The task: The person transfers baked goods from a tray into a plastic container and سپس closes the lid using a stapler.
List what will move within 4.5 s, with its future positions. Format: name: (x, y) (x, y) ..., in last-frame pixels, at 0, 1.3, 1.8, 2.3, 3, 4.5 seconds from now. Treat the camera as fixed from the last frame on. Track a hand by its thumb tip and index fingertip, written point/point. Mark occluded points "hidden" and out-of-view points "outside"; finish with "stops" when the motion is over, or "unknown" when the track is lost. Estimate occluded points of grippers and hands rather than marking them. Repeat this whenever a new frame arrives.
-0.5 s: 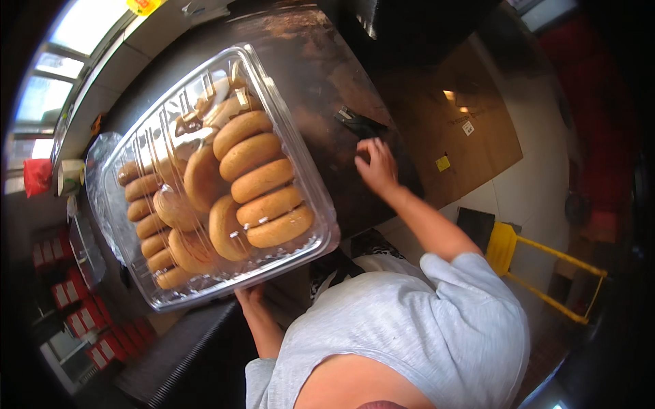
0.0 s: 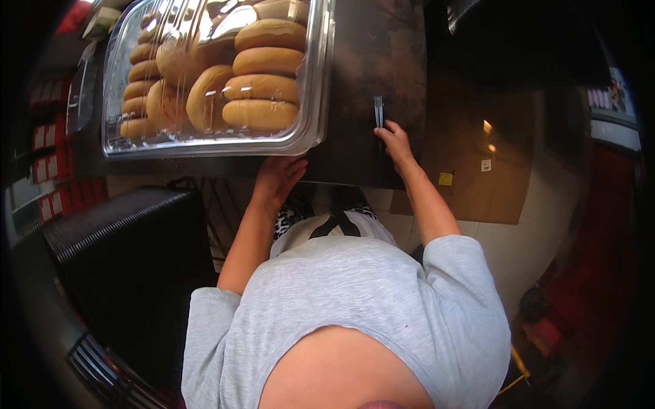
black stapler: (380, 121) (339, 155) (355, 159) (346, 161) (362, 164) (339, 167)
left hand: (289, 155)/(292, 148) (319, 140)/(319, 136) (309, 150)/(308, 141) (312, 140)/(310, 134) (303, 159)/(304, 147) (300, 142)/(296, 129)
right hand: (375, 133)/(381, 122) (336, 170)/(346, 161) (350, 180)/(355, 176) (342, 180)/(352, 167) (357, 182)/(361, 170) (343, 200)/(357, 177)

